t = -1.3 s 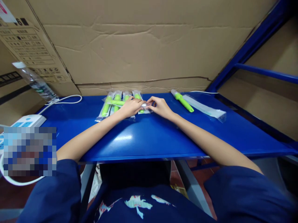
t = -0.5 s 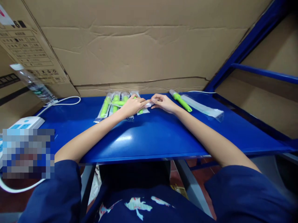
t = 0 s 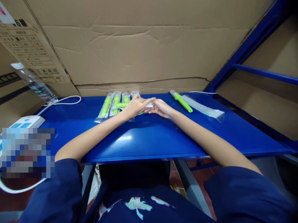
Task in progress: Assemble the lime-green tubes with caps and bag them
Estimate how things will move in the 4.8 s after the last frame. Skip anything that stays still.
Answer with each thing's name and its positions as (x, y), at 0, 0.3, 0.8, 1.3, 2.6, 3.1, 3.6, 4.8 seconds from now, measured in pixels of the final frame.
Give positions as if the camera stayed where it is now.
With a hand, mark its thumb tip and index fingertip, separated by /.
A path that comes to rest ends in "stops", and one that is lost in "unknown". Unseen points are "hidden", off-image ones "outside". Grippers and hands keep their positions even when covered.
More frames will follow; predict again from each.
lime-green tube in clear bag: (133, 106) (135, 107) (140, 101) (141, 101) (140, 101) (140, 101) (141, 101) (135, 89)
left hand: (148, 107)/(154, 98) (149, 106)/(151, 106) (112, 112)/(111, 99) (59, 127)/(45, 118) (50, 135)/(27, 128) (43, 133)/(26, 126) (54, 132)/(36, 117) (143, 101)/(133, 88)
right hand: (147, 98)/(144, 102) (149, 101)/(147, 104) (151, 98)/(151, 99) (151, 97)/(152, 98) (152, 98)/(152, 98) (152, 98)/(152, 98) (152, 98)/(152, 98) (145, 99)/(151, 101)

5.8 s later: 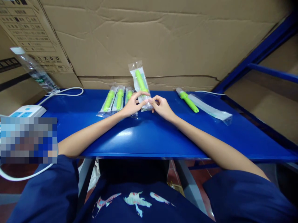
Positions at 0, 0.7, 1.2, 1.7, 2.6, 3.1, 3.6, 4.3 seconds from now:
lime-green tube in clear bag: (141, 84) (145, 90) (147, 87) (149, 86) (150, 86) (152, 88) (159, 92) (157, 100)
left hand: (151, 100)/(149, 96) (149, 102)/(149, 95) (150, 103)/(140, 85) (150, 101)/(147, 98) (149, 101)/(148, 99) (151, 103)/(150, 100) (140, 96)/(142, 93) (137, 98)/(141, 99)
right hand: (145, 100)/(151, 104) (149, 96)/(149, 101) (149, 101)/(150, 101) (150, 101)/(151, 101) (149, 99)/(155, 101) (150, 96)/(152, 102) (162, 96)/(167, 101) (157, 106)/(163, 109)

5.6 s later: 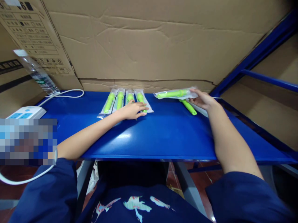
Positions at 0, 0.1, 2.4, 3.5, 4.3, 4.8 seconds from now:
lime-green tube in clear bag: (175, 94) (174, 99) (156, 105) stops
lime-green tube with clear cap: (186, 104) (186, 104) (186, 104) (186, 102) (170, 97) (166, 104)
clear plastic bag with white backing: (201, 110) (201, 110) hidden (135, 102) (131, 105) (129, 104)
left hand: (146, 113)/(148, 110) (146, 112)/(146, 111) (144, 111)/(143, 113) (131, 103)/(138, 102) (140, 112)/(137, 105) (138, 103)/(135, 104)

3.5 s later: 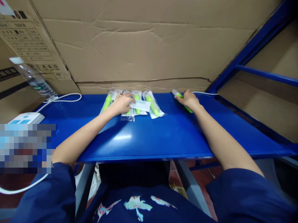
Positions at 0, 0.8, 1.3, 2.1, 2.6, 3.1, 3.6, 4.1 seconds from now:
lime-green tube with clear cap: (183, 101) (165, 97) (162, 104) (149, 108) (152, 102) (146, 105) (142, 104) (135, 105)
clear plastic bag with white backing: (130, 103) (126, 107) (124, 107) (123, 107) (122, 107) (120, 103) stops
left hand: (129, 105)/(136, 103) (139, 113)/(135, 106) (136, 104)/(133, 105) (137, 113)/(141, 104) (131, 107)/(142, 96) (136, 105)/(141, 101) (137, 105)/(140, 102) (138, 105)/(139, 106)
right hand: (175, 97)/(183, 93) (160, 99)/(161, 89) (162, 107)/(159, 101) (151, 110)/(150, 105) (156, 104)/(156, 102) (150, 107)/(150, 106) (154, 108)/(152, 105) (149, 109)/(148, 107)

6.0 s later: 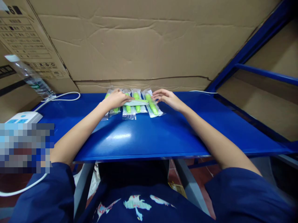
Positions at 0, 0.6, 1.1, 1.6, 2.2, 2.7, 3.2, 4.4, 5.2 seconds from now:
lime-green tube with clear cap: (131, 101) (137, 107) (135, 112) (139, 109) (172, 91) (160, 102) stops
clear plastic bag with white backing: (130, 102) (137, 108) (135, 113) (139, 110) (171, 92) (160, 102) stops
lime-green tube with clear cap: (107, 98) (107, 98) (107, 98) (107, 98) (107, 98) (105, 105) (107, 105) (110, 108) (108, 116)
clear plastic bag with white backing: (106, 99) (106, 99) (106, 99) (106, 99) (106, 99) (104, 107) (107, 106) (110, 110) (110, 119)
left hand: (129, 100)/(133, 99) (132, 104)/(140, 105) (138, 111)/(143, 108) (138, 110)/(145, 110) (122, 91)/(128, 75) (111, 97)/(110, 89) (112, 99)/(109, 94) (110, 100)/(106, 102) (102, 98)/(104, 103)
right hand: (156, 97)/(152, 96) (151, 107)/(151, 108) (146, 119)/(143, 112) (145, 119)/(150, 117) (170, 99)/(178, 103) (159, 107)/(166, 110) (162, 100)/(164, 112) unknown

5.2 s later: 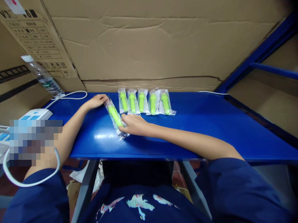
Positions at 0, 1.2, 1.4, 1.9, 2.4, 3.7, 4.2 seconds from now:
lime-green tube with clear cap: (115, 115) (108, 98) (106, 97) (105, 99) stops
clear plastic bag with white backing: (116, 118) (179, 91) (192, 95) (191, 103) (191, 103) hidden hidden
lime-green tube with clear cap: (123, 100) (123, 100) (123, 100) (123, 100) (120, 101) (113, 89) (112, 96)
clear plastic bag with white backing: (123, 101) (123, 101) (123, 101) (123, 101) (120, 102) (157, 104) hidden
left hand: (108, 97)/(110, 102) (94, 97)/(94, 97) (88, 98)/(91, 98) (105, 107)/(96, 110) (107, 106)/(98, 107) (97, 77)/(100, 82) (100, 79)/(102, 83)
right hand: (119, 128)/(123, 125) (195, 96)/(195, 95) (206, 104)/(207, 102) (187, 88)/(192, 91) (114, 105)/(116, 99) (165, 108)/(162, 101) unknown

